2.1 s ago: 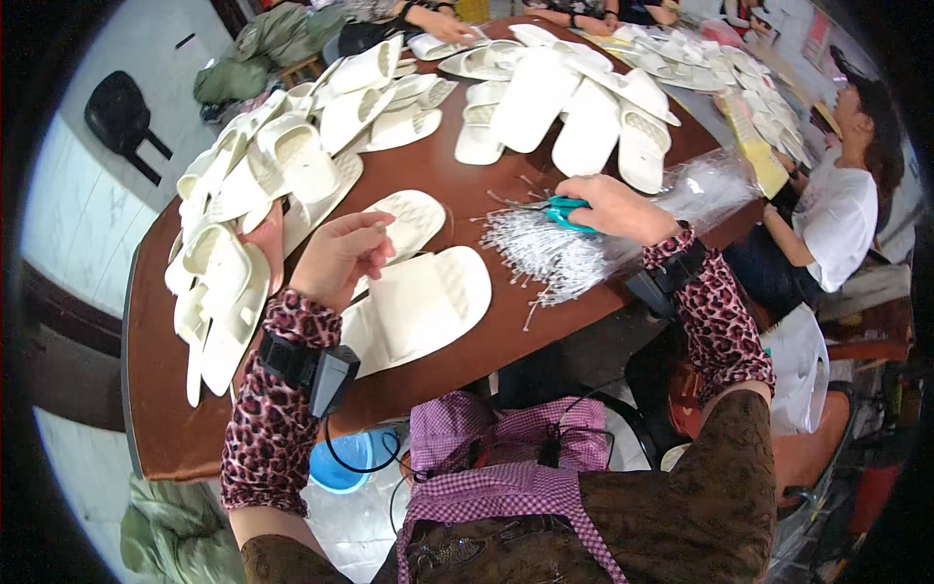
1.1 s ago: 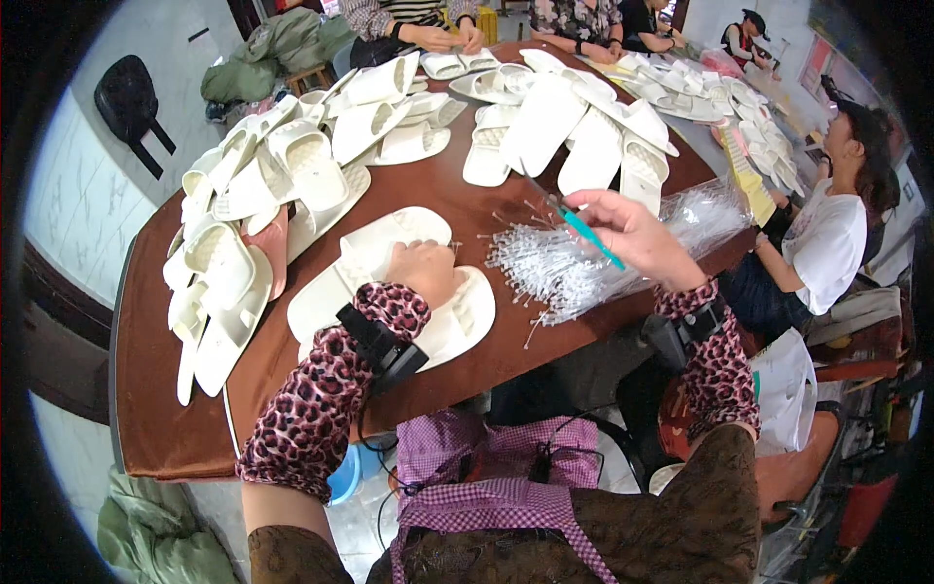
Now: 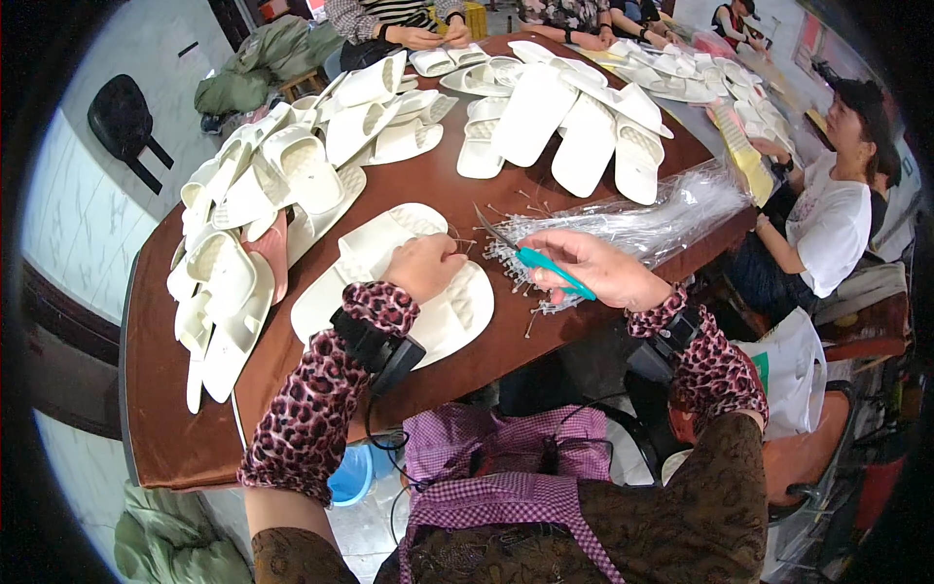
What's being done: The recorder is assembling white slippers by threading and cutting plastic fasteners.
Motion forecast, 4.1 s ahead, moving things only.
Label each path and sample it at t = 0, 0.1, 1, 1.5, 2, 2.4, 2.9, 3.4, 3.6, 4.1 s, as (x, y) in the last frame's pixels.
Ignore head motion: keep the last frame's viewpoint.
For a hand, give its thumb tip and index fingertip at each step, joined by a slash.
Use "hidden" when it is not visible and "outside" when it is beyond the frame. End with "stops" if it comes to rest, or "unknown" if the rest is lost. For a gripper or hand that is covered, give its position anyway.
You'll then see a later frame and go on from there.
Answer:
teal-handled scissors: (533, 258) (534, 261) (503, 296) (467, 287) (482, 277) (550, 237) (578, 222) (580, 222) (561, 222) (572, 218)
thin tie string: (464, 242) (471, 243) (410, 264) (403, 268) (401, 267) (493, 278) (532, 425) (226, 500) hidden hidden
left hand: (454, 255)/(448, 252) (466, 259)/(455, 247) (396, 266)/(399, 253) (397, 274)/(397, 257) (403, 274)/(401, 259) (481, 297)/(485, 275) (509, 458)/(523, 445) (237, 506)/(234, 501) (251, 509)/(248, 504) (278, 481)/(272, 476)
right hand: (536, 274)/(521, 251) (539, 274)/(524, 252) (508, 289)/(492, 315) (465, 274)/(464, 309) (476, 278)/(483, 302) (551, 240)/(541, 212) (588, 225)/(581, 199) (587, 216)/(580, 194) (562, 215)/(552, 193) (589, 221)/(583, 204)

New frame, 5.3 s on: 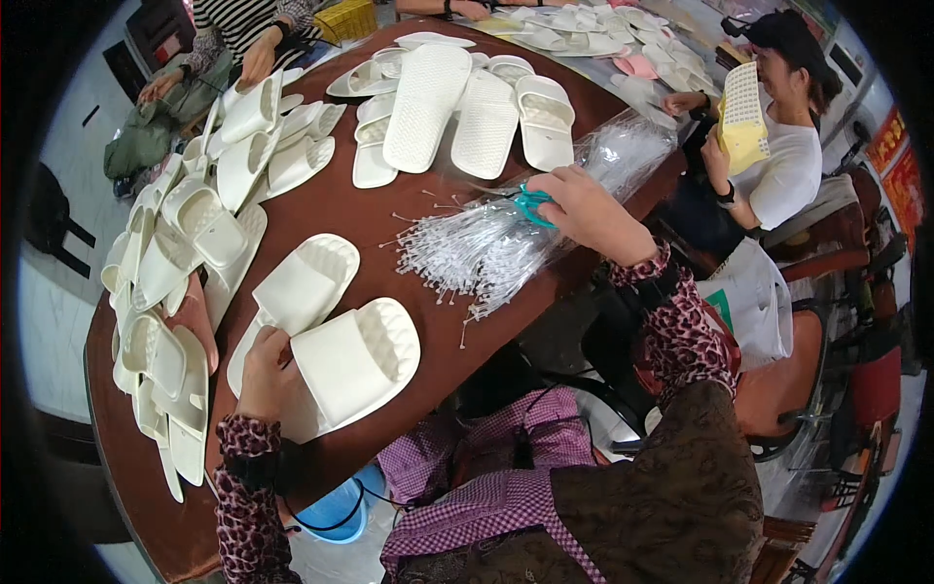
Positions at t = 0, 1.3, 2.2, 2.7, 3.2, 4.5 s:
white slipper: (296, 299) (261, 322) (258, 343) (261, 361) stops
white slipper: (347, 369) (328, 349) stops
clear plastic fastener: hidden hidden (394, 244) (348, 431) (387, 477) (381, 461)
left hand: (297, 356)/(290, 347) (266, 378)/(255, 366) (280, 406)/(269, 389) (332, 450)/(324, 435) (367, 484)/(369, 481) (283, 480)/(294, 473)
right hand: (543, 207)/(534, 187) (441, 216)/(454, 212) (404, 240)/(406, 235) (376, 423)/(381, 409) (409, 474)/(413, 461) (462, 444)/(467, 435)

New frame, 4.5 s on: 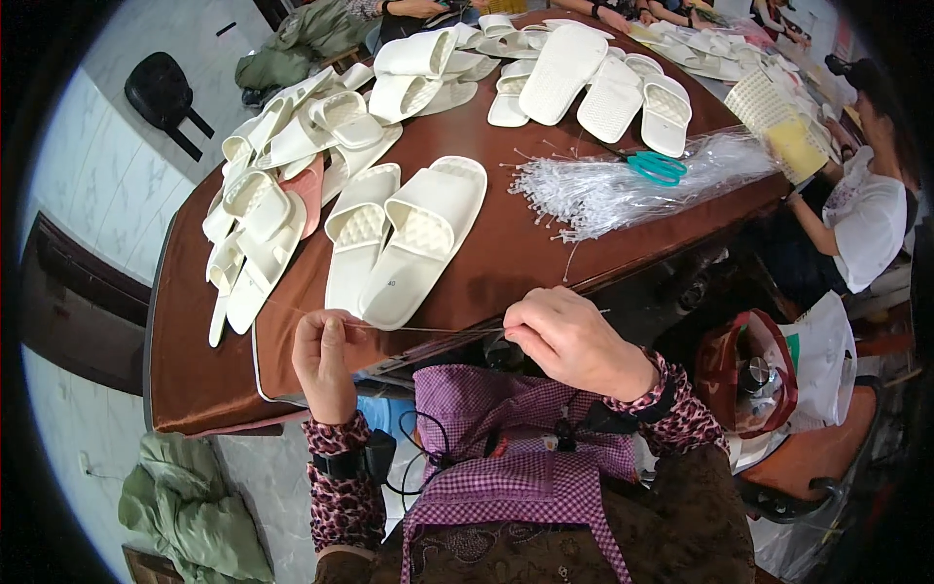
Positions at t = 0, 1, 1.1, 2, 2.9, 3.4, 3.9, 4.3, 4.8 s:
white slipper: (359, 234) (359, 234) (359, 234) (359, 234) (358, 222) stops
clear plastic fastener: (430, 330) (402, 356) (399, 359) (409, 339) (406, 204) (447, 170) (477, 165) (439, 143) (403, 168)
left hand: (329, 319)/(343, 321) (342, 312)/(350, 305) (341, 317)/(349, 311) (367, 344)/(356, 300) (370, 287)/(364, 229) (412, 254)/(382, 218) (412, 250)/(383, 216) stops
right hand: (512, 339)/(521, 330) (482, 321)/(471, 317) (477, 323)/(468, 320) (458, 318)/(452, 313) (429, 244)/(431, 238) (472, 182)/(458, 172) (479, 163)/(499, 171) (427, 129)/(434, 133) (409, 153)/(413, 152)

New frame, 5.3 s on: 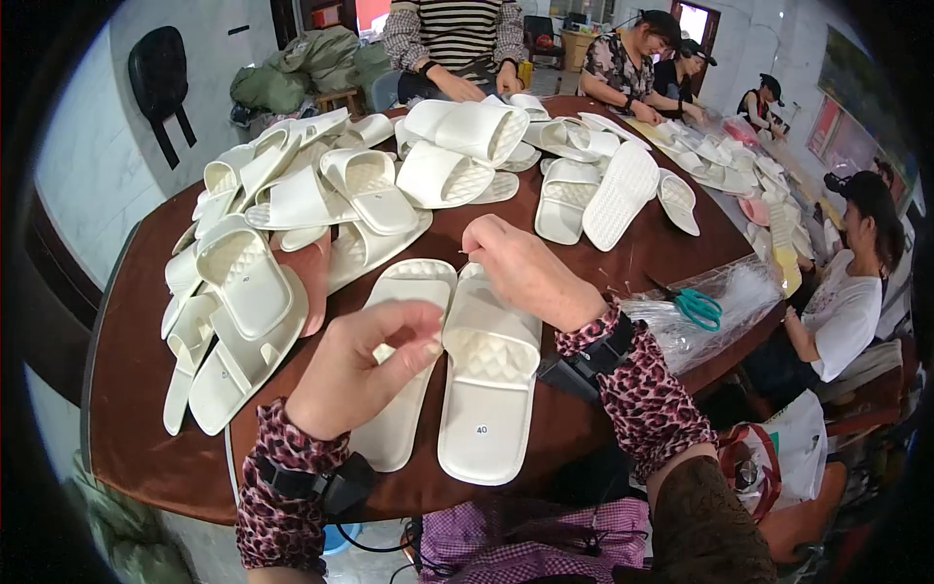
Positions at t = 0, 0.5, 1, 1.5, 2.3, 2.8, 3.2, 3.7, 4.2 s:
clear plastic fastener: (455, 285) (466, 268) (466, 256) (462, 268) (464, 266) (457, 270) (442, 273) stops
left hand: (430, 346)/(434, 321) (471, 276)/(470, 268) (452, 267)/(459, 270) (449, 265)/(455, 267) (449, 265)/(455, 269) (449, 270)/(452, 277) (429, 273)/(429, 274) stops
right hand: (483, 253)/(478, 245) (482, 269)/(485, 258) (486, 260)/(484, 252) (479, 277)/(478, 268) (478, 274)/(475, 266) (474, 275)/(471, 267) (457, 273)/(463, 268) stops

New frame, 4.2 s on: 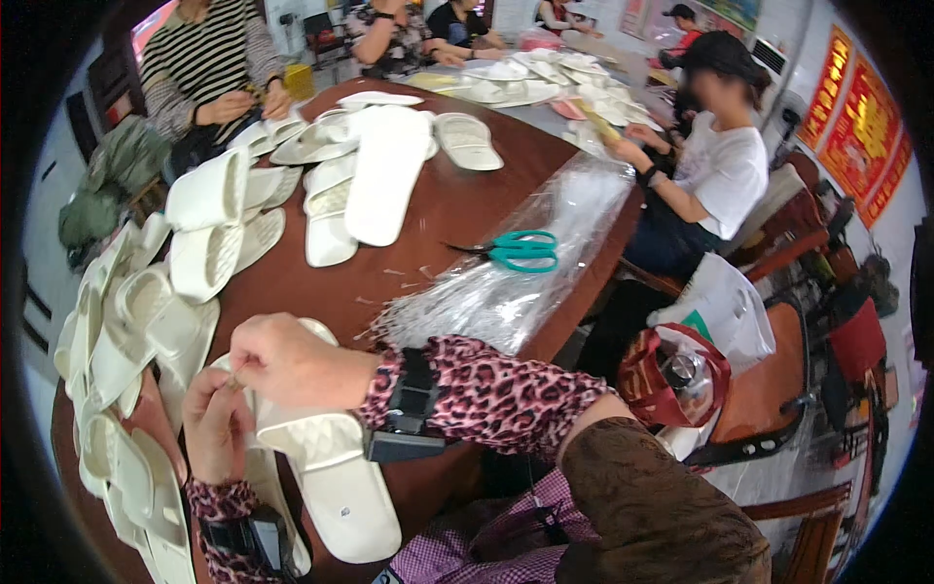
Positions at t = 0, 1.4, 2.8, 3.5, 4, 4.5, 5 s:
white slipper: (263, 474) (225, 308) hidden hidden hidden hidden hidden
white slipper: (321, 447) (340, 243) hidden hidden hidden hidden hidden
white slipper: (118, 360) (118, 360) (118, 366) (201, 342) (200, 347) (220, 419) (234, 483)
white slipper: hidden hidden hidden (274, 385) (269, 391) (307, 431) (304, 425)
left hand: (226, 384)/(229, 383) (206, 444)/(212, 434) (199, 440)/(206, 429) (180, 443)/(189, 435) (190, 445)/(199, 437) (189, 444)/(200, 437) (171, 445)/(176, 432)
right hand: (242, 371)/(245, 366) (300, 47)/(302, 53) (154, 356)/(160, 339) (248, 319)/(254, 309) (231, 312)/(227, 311) (188, 339)/(181, 339) (168, 384)/(159, 378)

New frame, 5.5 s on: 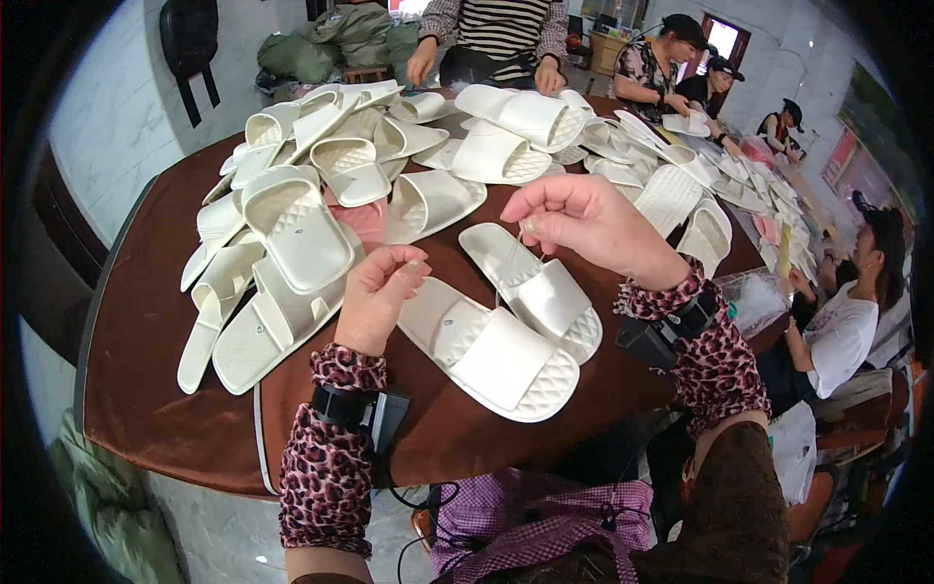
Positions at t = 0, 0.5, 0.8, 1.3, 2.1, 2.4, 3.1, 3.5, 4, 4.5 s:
teal-handled scissors: (718, 304) (718, 304) (718, 304) (718, 304) (718, 304) (718, 304) (704, 297) (699, 297) (718, 305) (606, 397)
white slipper: (296, 228) (296, 228) (290, 230) (326, 190) (613, 254) (614, 283) (574, 336) stops
left hand: (415, 264)/(422, 258) (431, 275)/(436, 263) (431, 280)/(435, 276) (443, 280)/(447, 274) (449, 284)/(457, 252) (516, 301)/(520, 262) (483, 339)/(487, 328) (486, 345)/(491, 337) (492, 333)/(500, 325) (495, 331)/(495, 323)
right hand: (529, 222)/(511, 217) (464, 200)/(450, 188) (327, 255)/(333, 209) (371, 170)/(374, 175) (676, 276)/(651, 260) (670, 307)/(648, 287) (708, 295)/(710, 279) (711, 299)/(706, 277) (727, 325)/(710, 287) (606, 417)/(559, 409)

